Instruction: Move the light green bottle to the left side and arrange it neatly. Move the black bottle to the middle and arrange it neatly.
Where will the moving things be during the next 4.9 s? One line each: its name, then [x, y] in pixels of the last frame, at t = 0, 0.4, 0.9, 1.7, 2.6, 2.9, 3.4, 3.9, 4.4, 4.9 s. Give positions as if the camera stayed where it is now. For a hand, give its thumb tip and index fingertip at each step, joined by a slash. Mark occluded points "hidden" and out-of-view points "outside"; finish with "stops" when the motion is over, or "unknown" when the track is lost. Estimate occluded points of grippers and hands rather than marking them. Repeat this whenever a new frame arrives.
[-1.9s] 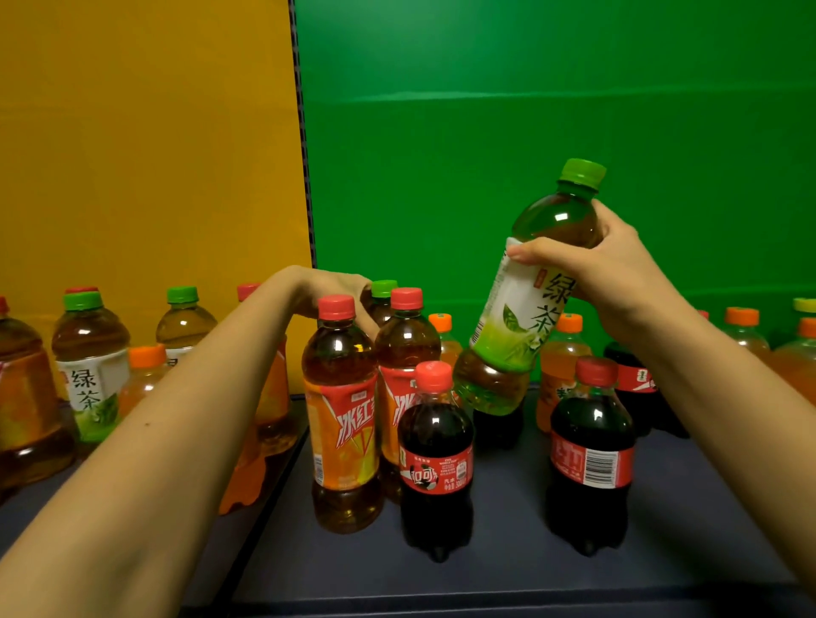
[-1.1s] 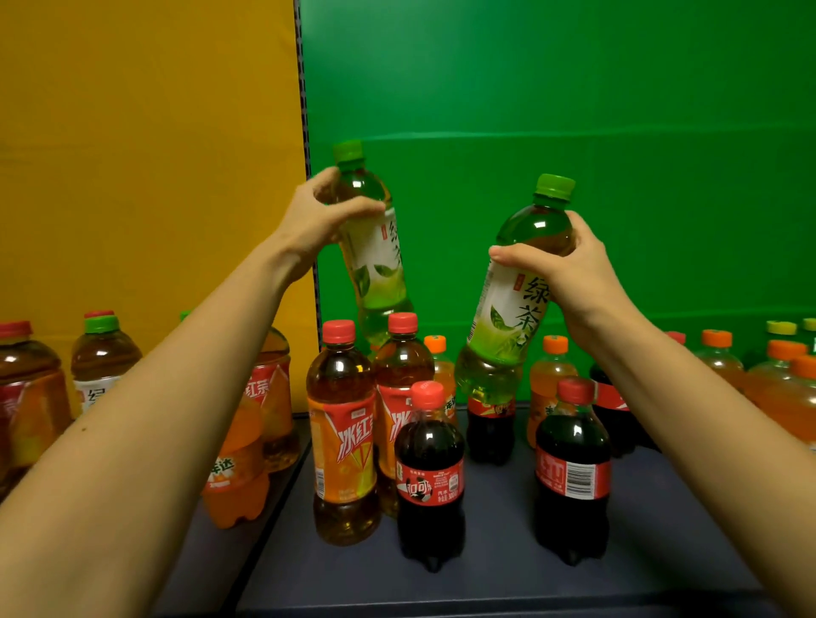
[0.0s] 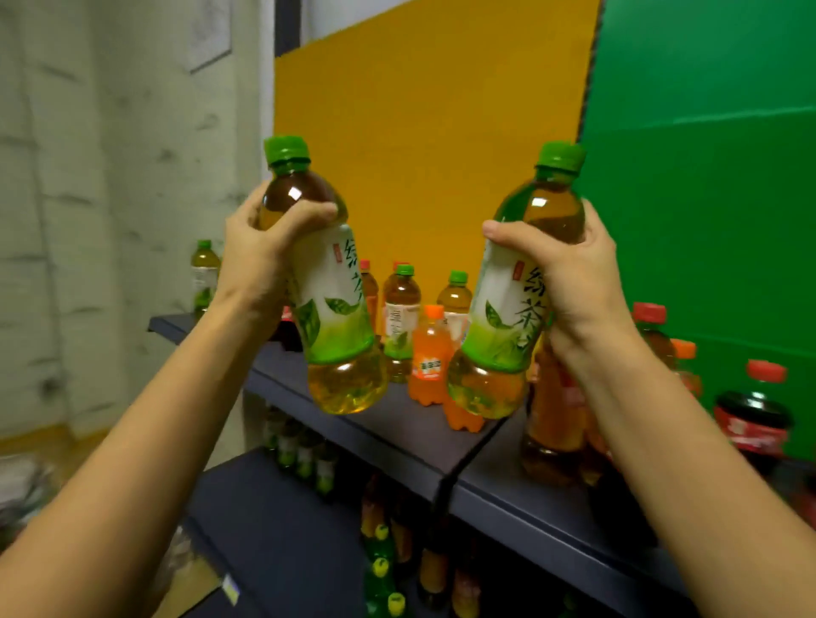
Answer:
green tea bottle: [519, 283] [275, 320] [192, 305] [235, 288] [227, 284] [227, 284] [227, 284] [227, 284] hidden hidden
green tea bottle: [321, 278] [105, 329] [58, 323] [167, 281] [211, 287] [210, 287] [210, 287] [210, 287] hidden hidden
small cola bottle: hidden [276, 304] [276, 304] [276, 304] [276, 304] [276, 304] [276, 307] [258, 313] [278, 317] [372, 391]
small cola bottle: hidden [298, 313] [298, 313] [298, 313] [298, 313] [298, 313] [296, 315] [267, 321] [301, 350] [452, 506]
left hand: [334, 208]/[325, 190] [106, 275]/[105, 255] [59, 278]/[56, 265] [174, 256]/[163, 243] [212, 260]/[208, 250] [203, 259]/[190, 243] [277, 318]/[276, 297] [258, 320]/[264, 304] [278, 326]/[287, 303] [379, 420]/[382, 368]
right hand: [479, 229]/[522, 205] [240, 278]/[283, 254] [160, 270]/[198, 254] [215, 265]/[254, 259] [221, 282]/[237, 267] [248, 283]/[265, 266] [274, 314]/[307, 306] [253, 313]/[275, 307] [282, 340]/[314, 331] [418, 472]/[474, 465]

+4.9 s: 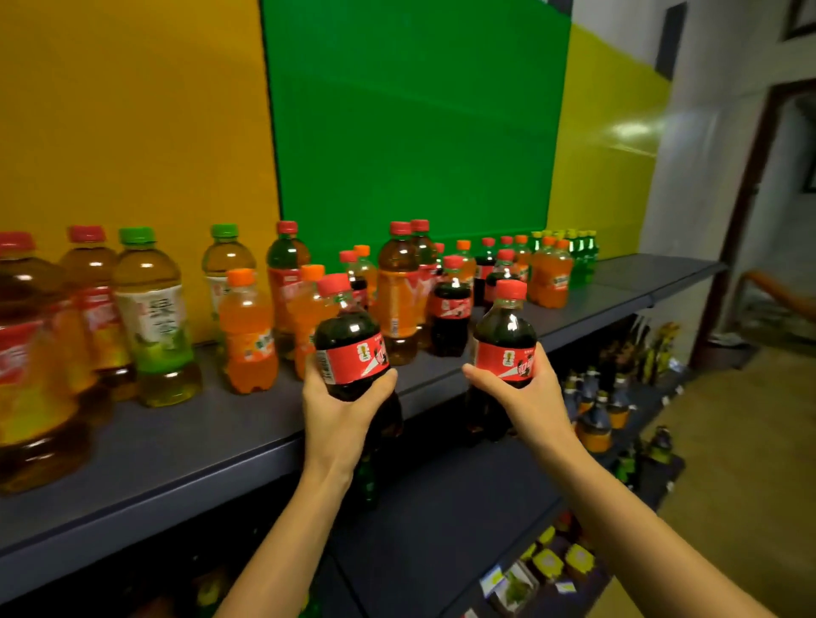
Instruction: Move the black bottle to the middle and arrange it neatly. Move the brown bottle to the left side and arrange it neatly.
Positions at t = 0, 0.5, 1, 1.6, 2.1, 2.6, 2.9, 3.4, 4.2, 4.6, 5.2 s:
small cola bottle: [353, 361] [510, 315] [497, 300] [479, 296] stops
small cola bottle: [502, 361] [583, 314] [542, 290] [503, 287] stops
iced tea bottle with red cap: [399, 293] [399, 293] [399, 293] [399, 293] [399, 293] [399, 293] [399, 293] [391, 296] [321, 269] [286, 332] [297, 326]
iced tea bottle with red cap: [423, 283] [423, 283] [423, 283] [423, 283] [423, 283] [423, 283] [423, 283] [418, 281] [399, 215] [345, 275] [322, 301]
left hand: [401, 369]/[353, 332] [541, 327]/[513, 294] [524, 310]/[488, 288] [503, 302]/[466, 291] [499, 299]/[461, 282] [505, 279]/[500, 279] [428, 274]/[382, 255] [425, 285]/[383, 268] [378, 253]/[316, 231] [343, 312]/[289, 289] [332, 313]/[278, 295]
right hand: [464, 369]/[494, 333] [554, 319]/[574, 297] [524, 291]/[537, 274] [496, 290]/[501, 274] [495, 291]/[485, 272] [514, 243]/[512, 225] [439, 224]/[426, 209] [416, 275]/[400, 267] [391, 196]/[384, 165] [322, 250]/[335, 220] [300, 266]/[319, 250]

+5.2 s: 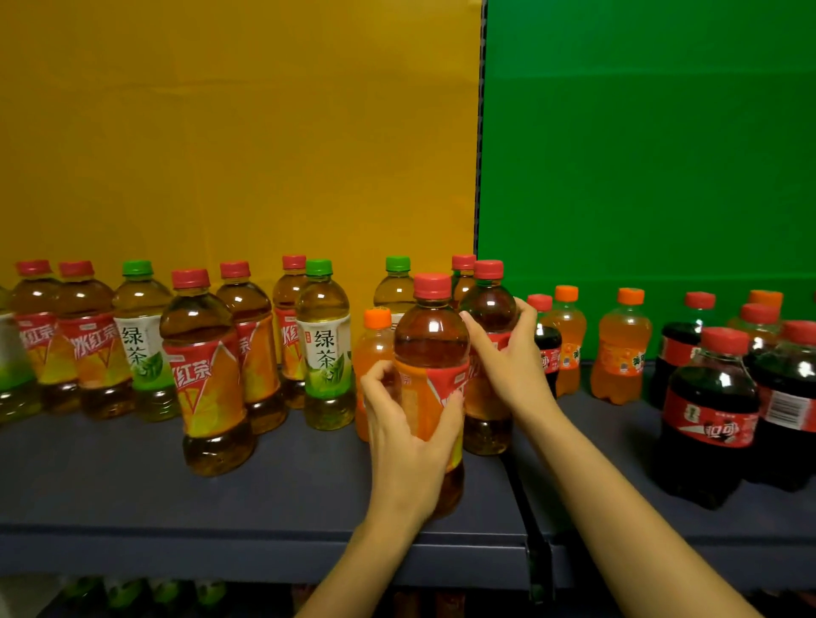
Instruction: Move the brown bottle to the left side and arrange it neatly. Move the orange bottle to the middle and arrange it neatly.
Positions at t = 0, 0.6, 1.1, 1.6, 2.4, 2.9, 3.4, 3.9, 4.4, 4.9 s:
iced tea bottle with red cap: [432, 395] [476, 386] stops
iced tea bottle with red cap: [487, 359] [497, 317] [479, 337] stops
small orange soda bottle: [375, 370] [375, 370] [382, 376] [330, 397] [297, 400] [284, 419] [562, 481] outside outside outside
small orange soda bottle: [466, 389] [466, 389] [466, 389] [466, 389] [414, 377] [397, 434] [718, 521] outside outside outside
left hand: [469, 398]/[411, 355] [503, 397]/[447, 351] [401, 374]/[362, 327] [348, 401]/[314, 347] [318, 395]/[282, 354] [298, 421]/[287, 368] [667, 514]/[584, 417] outside outside outside
right hand: [460, 315]/[495, 294] [501, 318]/[494, 303] [480, 357]/[483, 326] [381, 375]/[414, 314] [354, 375]/[419, 335] [318, 424]/[385, 378] [700, 548]/[743, 457] outside outside outside

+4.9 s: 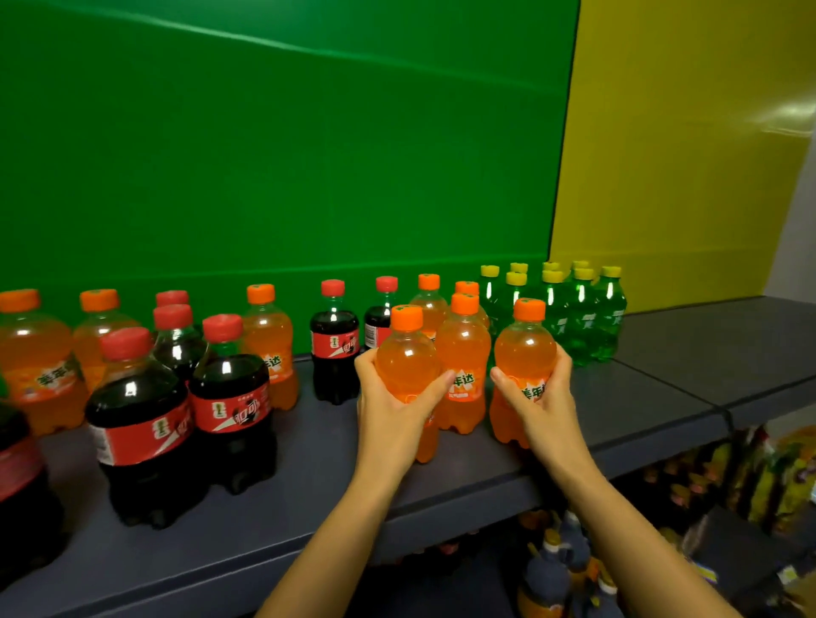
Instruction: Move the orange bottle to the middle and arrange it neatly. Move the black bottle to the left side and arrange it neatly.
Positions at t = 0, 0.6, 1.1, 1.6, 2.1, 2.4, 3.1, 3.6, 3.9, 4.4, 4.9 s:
small orange soda bottle: [524, 373] [507, 360] [509, 359] [507, 369] stops
small cola bottle: [335, 342] [335, 342] [335, 342] [335, 342] [339, 341] [339, 339] [280, 214] outside outside outside outside
small cola bottle: [383, 325] [383, 325] [383, 325] [383, 325] [382, 324] [380, 321] [393, 174] [205, 420] [28, 487] outside outside
left hand: [454, 377]/[401, 343] [456, 360]/[400, 338] [464, 372]/[412, 337] [358, 304]/[312, 270] [370, 342]/[334, 311] [369, 337]/[337, 308] [328, 195]/[270, 161] outside outside outside outside
right hand: [493, 369]/[535, 329] [489, 360]/[519, 323] [488, 356]/[532, 315] [417, 242]/[405, 217] [397, 321]/[373, 299] [383, 316]/[369, 293] [364, 136]/[365, 122] [135, 411]/[161, 347] outside/[9, 379] outside outside

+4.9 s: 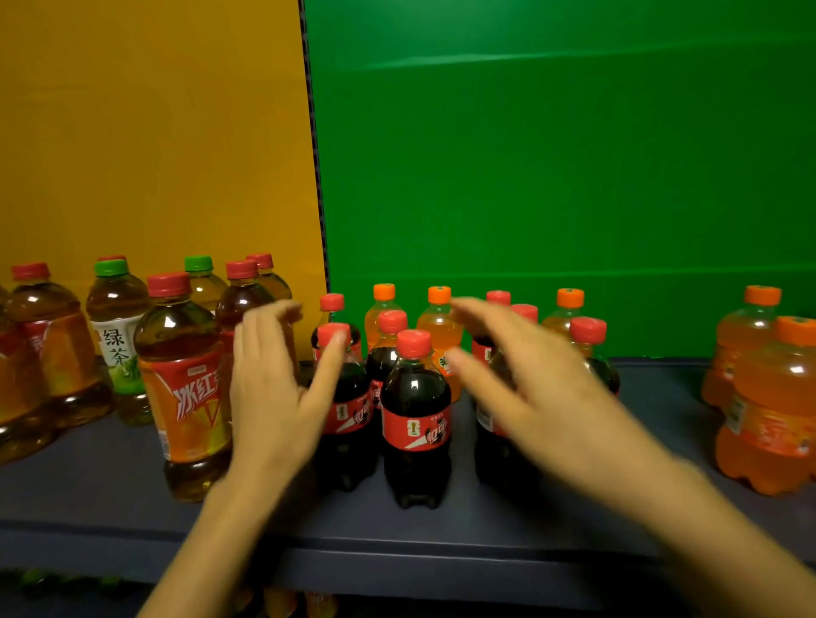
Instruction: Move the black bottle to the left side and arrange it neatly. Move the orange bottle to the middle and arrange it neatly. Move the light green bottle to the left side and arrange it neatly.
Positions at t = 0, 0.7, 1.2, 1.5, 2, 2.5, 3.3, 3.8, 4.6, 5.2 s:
small orange soda bottle: [384, 321] [386, 328] [389, 318] [395, 255] [491, 144] [736, 351] [638, 385] [627, 385] [627, 385] hidden
small orange soda bottle: [440, 338] [439, 343] [439, 337] [445, 265] [624, 120] outside [785, 408] [793, 402] hidden hidden
left hand: [343, 331]/[308, 302] [396, 319]/[382, 290] [400, 321]/[392, 301] [417, 245]/[404, 225] [530, 80]/[505, 70] outside/[780, 293] [713, 364]/[643, 330] [716, 388]/[632, 329] outside outside
right hand: [437, 354]/[433, 289] [442, 322]/[441, 308] [430, 333]/[436, 311] [422, 253]/[438, 245] [609, 54]/[625, 43] outside [760, 387]/[793, 341] [767, 392]/outside [382, 565]/[370, 565] [27, 483]/[36, 423]

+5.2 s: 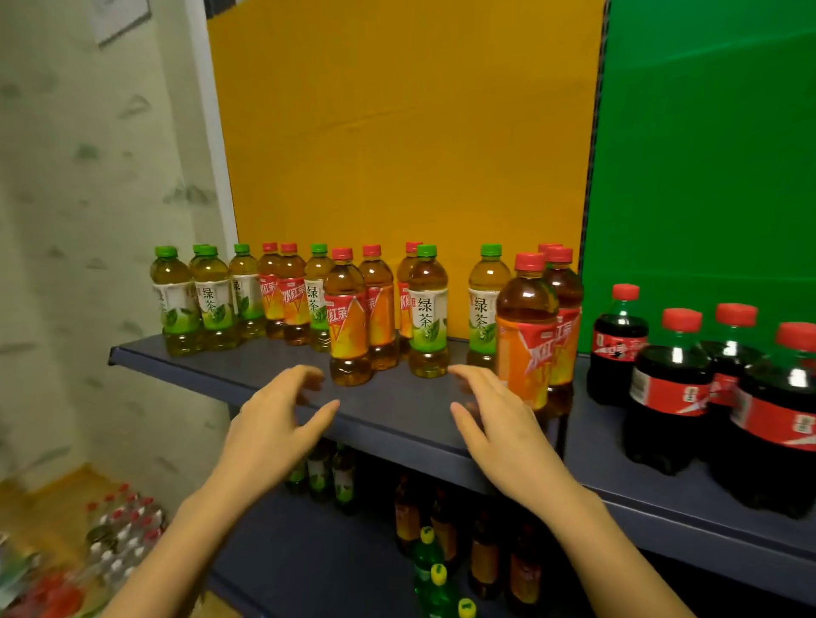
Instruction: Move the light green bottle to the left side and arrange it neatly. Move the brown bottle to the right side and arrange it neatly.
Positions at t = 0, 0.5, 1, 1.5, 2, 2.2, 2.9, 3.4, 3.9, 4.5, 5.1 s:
green tea bottle: [427, 312] [427, 312] [431, 312] [402, 328] [258, 313] [210, 306] [222, 306] [231, 305] stops
green tea bottle: [487, 310] [487, 310] [488, 313] [465, 332] [334, 311] [278, 306] [264, 304] [271, 308] stops
iced tea bottle with red cap: [272, 291] [272, 291] [272, 291] [272, 291] [272, 291] [272, 291] [272, 291] [272, 291] [272, 291] [273, 257] [246, 218]
iced tea bottle with red cap: [292, 296] [292, 296] [292, 296] [292, 296] [292, 296] [292, 296] [292, 296] [292, 296] [292, 296] [292, 294] [290, 222]
left hand: [339, 402]/[328, 377] [429, 324]/[399, 285] [446, 321]/[421, 294] [421, 329]/[402, 295] [275, 311]/[270, 283] [225, 303]/[220, 280] [236, 302]/[223, 277] [187, 264]/[207, 252] [256, 230]/[264, 222] [268, 269]/[278, 261] [263, 195]/[260, 187]
right hand: [447, 396]/[440, 355] [446, 319]/[490, 288] [458, 314]/[513, 294] [431, 332]/[481, 305] [299, 314]/[342, 287] [247, 308]/[281, 280] [241, 302]/[269, 280] [265, 241]/[284, 236] [262, 243]/[288, 241] [281, 275]/[293, 262] [263, 202]/[300, 184]

